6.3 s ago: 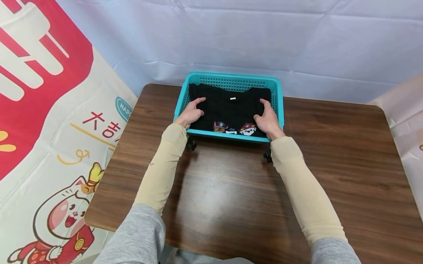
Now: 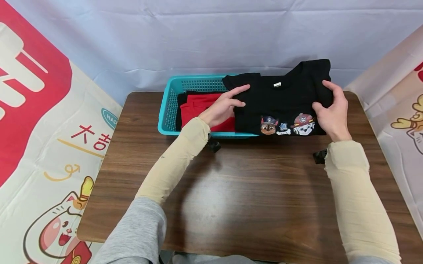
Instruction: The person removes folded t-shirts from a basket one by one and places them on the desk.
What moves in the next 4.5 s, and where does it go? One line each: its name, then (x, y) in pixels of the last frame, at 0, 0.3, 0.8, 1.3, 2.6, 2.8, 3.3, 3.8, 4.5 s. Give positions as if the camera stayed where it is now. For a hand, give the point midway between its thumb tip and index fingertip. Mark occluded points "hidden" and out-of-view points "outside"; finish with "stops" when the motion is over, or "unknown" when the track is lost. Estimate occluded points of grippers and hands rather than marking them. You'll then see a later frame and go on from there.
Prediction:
black t-shirt with cartoon dog print: (281, 103) (288, 105) (299, 107) (304, 112) (308, 129) (308, 132) (304, 132) (301, 133) (299, 132)
left hand: (251, 94) (259, 95) (273, 99) (285, 104) (297, 120) (296, 124) (289, 126) (280, 126) (277, 128)
right hand: (325, 91) (334, 94) (344, 99) (347, 105) (347, 121) (346, 122) (340, 124) (337, 124) (333, 123)

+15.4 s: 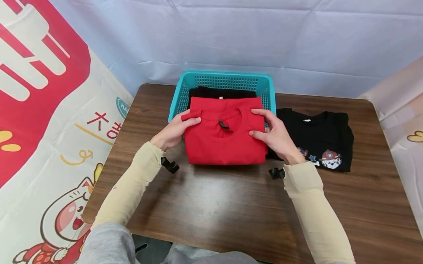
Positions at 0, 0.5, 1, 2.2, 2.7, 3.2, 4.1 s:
red folded t-shirt: (226, 131) (221, 144) (220, 157) (217, 170) stops
left hand: (207, 116) (203, 134) (202, 145) (204, 157) (205, 156) (204, 155) (200, 154)
right hand: (255, 122) (252, 136) (249, 151) (248, 165) (247, 164) (246, 163) (246, 160)

